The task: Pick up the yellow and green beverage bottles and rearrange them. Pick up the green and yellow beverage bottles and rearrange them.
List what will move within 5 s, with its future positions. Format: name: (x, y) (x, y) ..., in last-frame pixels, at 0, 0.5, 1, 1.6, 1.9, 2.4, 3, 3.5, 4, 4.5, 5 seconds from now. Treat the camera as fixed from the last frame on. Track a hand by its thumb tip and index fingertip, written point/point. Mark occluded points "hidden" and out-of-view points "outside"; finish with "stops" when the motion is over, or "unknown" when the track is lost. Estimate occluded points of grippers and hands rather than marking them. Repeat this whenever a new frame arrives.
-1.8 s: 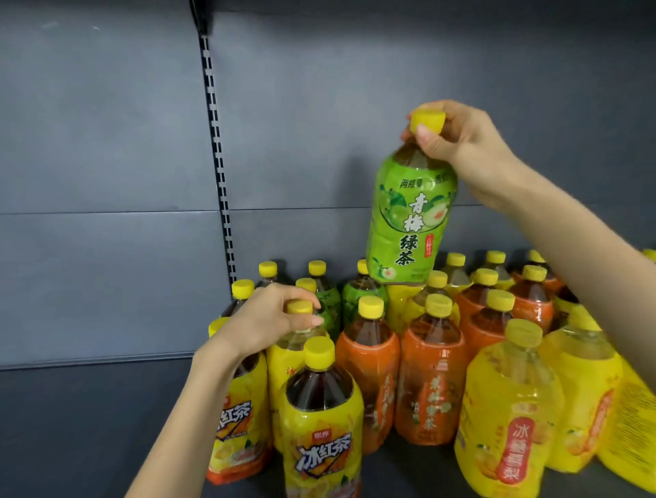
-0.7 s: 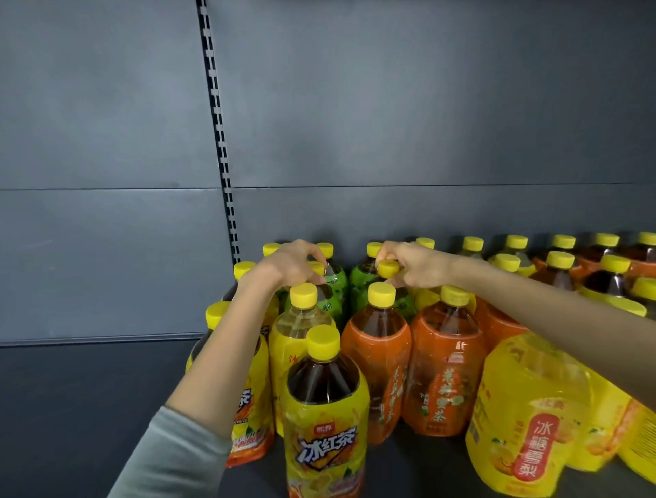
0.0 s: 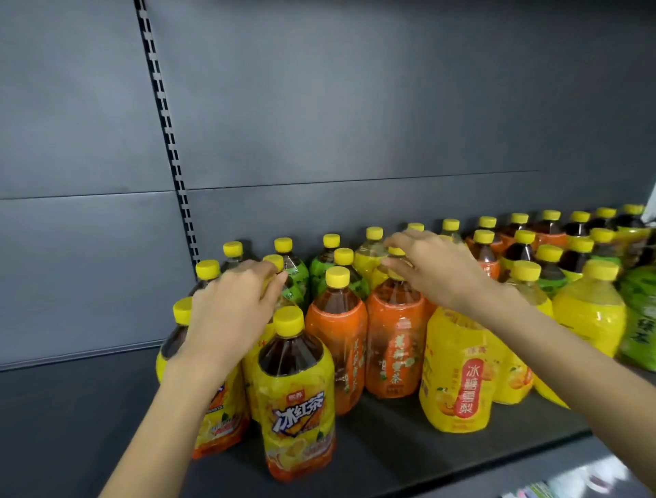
green plum tea bottle: (640, 316) (640, 316) (640, 316) (640, 316) (640, 311) outside outside outside (599, 387) (571, 418) (578, 423)
green plum tea bottle: (550, 274) (550, 274) (550, 274) (550, 274) (550, 274) (550, 274) (550, 274) (550, 274) (550, 274) (572, 321) (578, 322)
yellow pear drink bottle: (584, 327) (584, 327) (584, 327) (584, 334) (571, 333) (581, 334) (636, 311) (633, 304) stops
left hand: (284, 266)/(278, 262) (285, 418)/(268, 407) (513, 475)/(465, 461) outside/(613, 289) (631, 334)/(600, 293) (650, 335)/(615, 298) outside/(650, 281) outside outside/(617, 368) outside/(594, 397) outside/(593, 406)
right hand: (381, 255)/(383, 237) (498, 387)/(485, 352) outside/(632, 395) outside (655, 300)/outside outside outside outside (599, 292)/(579, 254) (558, 309)/(563, 256) (575, 318)/(573, 277)

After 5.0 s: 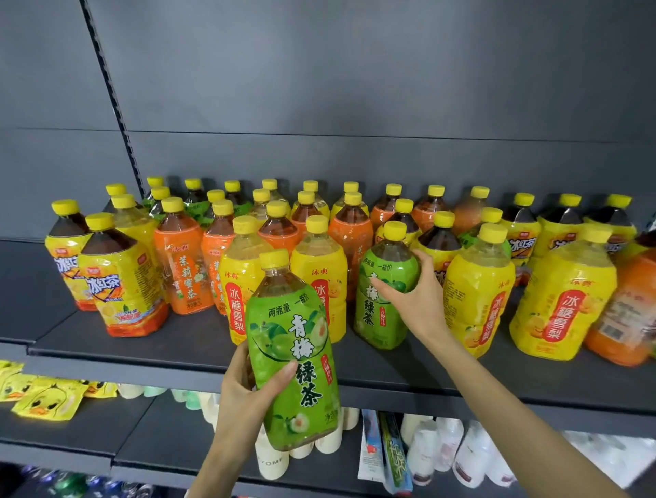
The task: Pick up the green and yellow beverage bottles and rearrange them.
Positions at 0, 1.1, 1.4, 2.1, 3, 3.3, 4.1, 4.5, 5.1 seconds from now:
green plum tea bottle: (293, 354) (140, 404) outside outside outside outside outside outside outside
green plum tea bottle: (386, 289) (314, 388) (152, 413) (151, 292) (146, 260) stops
yellow-label iced tea bottle: (74, 257) (74, 257) (74, 257) (74, 257) (74, 257) (72, 257) (56, 277) stops
yellow-label iced tea bottle: (116, 197) (116, 197) (116, 197) (116, 197) (116, 197) (116, 197) (116, 197) (105, 230) outside
left hand: (304, 384)/(283, 335) (128, 454)/(133, 369) outside outside outside outside outside outside/(4, 217) outside
right hand: (369, 281)/(406, 248) (298, 380)/(337, 298) (117, 394)/(187, 321) (134, 275)/(174, 244) outside/(24, 210) (42, 242)/(72, 195) (31, 193)/(53, 182) (104, 204)/(110, 193) outside

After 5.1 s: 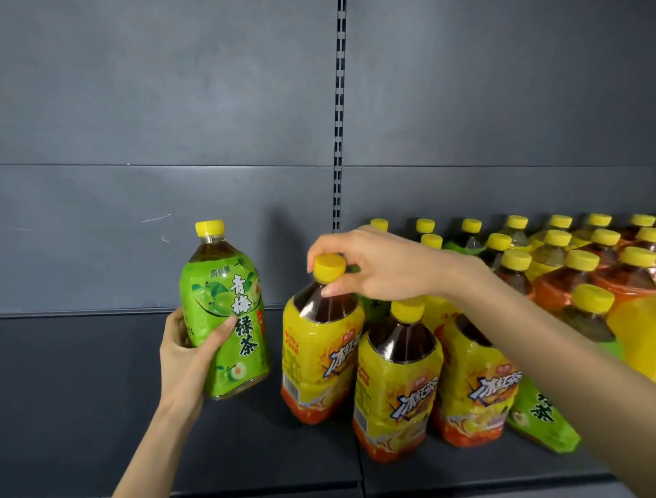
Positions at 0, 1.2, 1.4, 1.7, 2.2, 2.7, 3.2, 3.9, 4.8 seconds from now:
green plum tea bottle: (223, 313) (346, 295) (366, 288) (377, 285) (380, 277) stops
yellow-label iced tea bottle: (397, 382) (397, 382) (397, 382) (397, 382) (397, 382) (397, 382) (397, 382) (407, 381) outside
yellow-label iced tea bottle: (321, 344) (502, 429) (500, 420) (499, 421) (511, 453) outside outside outside outside
left hand: (235, 323)/(209, 301) (365, 312)/(333, 285) (379, 323)/(358, 291) (387, 313)/(365, 286) (510, 485)/(442, 383) outside/(537, 448) outside (431, 402)/(347, 341) outside
right hand: (317, 291)/(308, 272) (539, 369)/(509, 315) (529, 357)/(517, 321) (503, 352)/(504, 319) (512, 363)/(524, 329) outside outside outside outside

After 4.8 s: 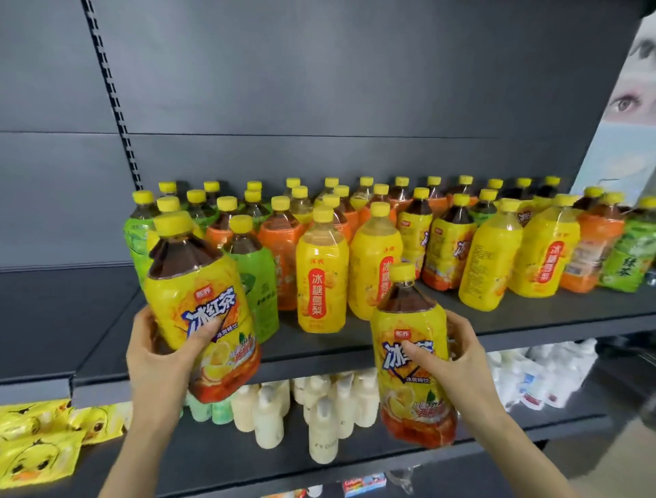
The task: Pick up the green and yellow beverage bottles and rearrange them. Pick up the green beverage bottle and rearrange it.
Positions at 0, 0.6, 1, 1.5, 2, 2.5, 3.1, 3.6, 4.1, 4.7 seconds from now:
yellow-label iced tea bottle: (202, 313) (417, 282) (436, 270) (430, 254) (421, 249) stops
yellow-label iced tea bottle: (412, 359) (492, 322) (498, 288) (477, 273) (480, 269) (468, 265) (462, 264) stops
green plum tea bottle: (484, 209) (484, 209) (484, 209) (484, 209) (484, 209) (486, 206) (508, 197) (578, 158) (612, 178) (581, 271)
left hand: (225, 320)/(186, 305) (446, 294)/(391, 261) (456, 277)/(417, 251) (451, 255)/(409, 244) (522, 264)/(486, 223) (502, 261)/(474, 217) (501, 262)/(468, 219) (514, 248)/(471, 203) (570, 216)/(537, 148) (588, 299)/(533, 245)
right hand: (402, 348)/(429, 310) (501, 308)/(513, 275) (506, 276)/(529, 251) (485, 268)/(510, 240) (535, 214)/(535, 201) (478, 207)/(476, 193) (497, 177)/(498, 175) (555, 146)/(551, 125) (615, 181)/(611, 146) (588, 244)/(565, 224)

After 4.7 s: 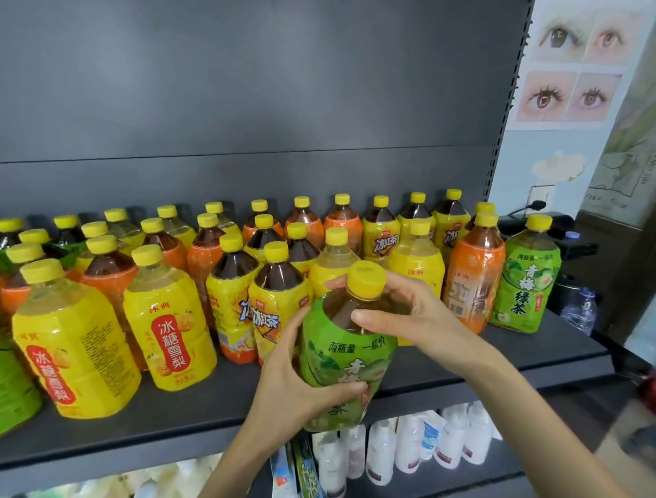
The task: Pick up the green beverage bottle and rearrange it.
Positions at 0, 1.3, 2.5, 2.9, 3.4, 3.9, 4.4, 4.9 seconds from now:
green plum tea bottle: (346, 351) (575, 374) outside outside outside outside outside outside
green plum tea bottle: (526, 277) (532, 277) (325, 419) (167, 465) outside outside outside outside
left hand: (369, 389)/(325, 301) (562, 400)/(464, 333) outside outside outside outside outside outside
right hand: (351, 313)/(331, 281) (527, 275)/(551, 243) (327, 443)/(330, 355) outside/(184, 395) outside/(23, 383) outside outside outside

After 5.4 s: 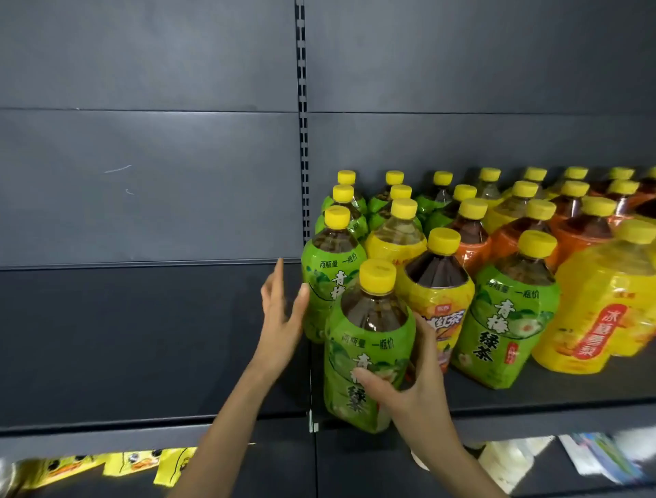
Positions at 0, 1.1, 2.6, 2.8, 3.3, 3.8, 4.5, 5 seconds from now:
green plum tea bottle: (368, 349) (339, 345) (320, 409) (336, 410) (344, 397) (342, 393) (401, 409) (447, 323)
yellow-label iced tea bottle: (436, 298) (425, 312) (343, 305) stops
yellow pear drink bottle: (397, 240) (397, 240) (394, 272) (394, 275) (398, 282) (402, 289) (532, 398) outside
left hand: (309, 281)/(282, 253) (367, 389)/(312, 318) (371, 496)/(289, 374) (383, 497)/(304, 375) (397, 466)/(316, 368) (382, 458)/(314, 367) (444, 481)/(366, 364) (491, 354)/(407, 300)
right hand: (347, 379)/(393, 305) (400, 307)/(453, 235) (375, 268)/(413, 207) (383, 269)/(419, 211) (387, 279)/(416, 226) (386, 297)/(409, 237) (529, 392)/(582, 325) outside

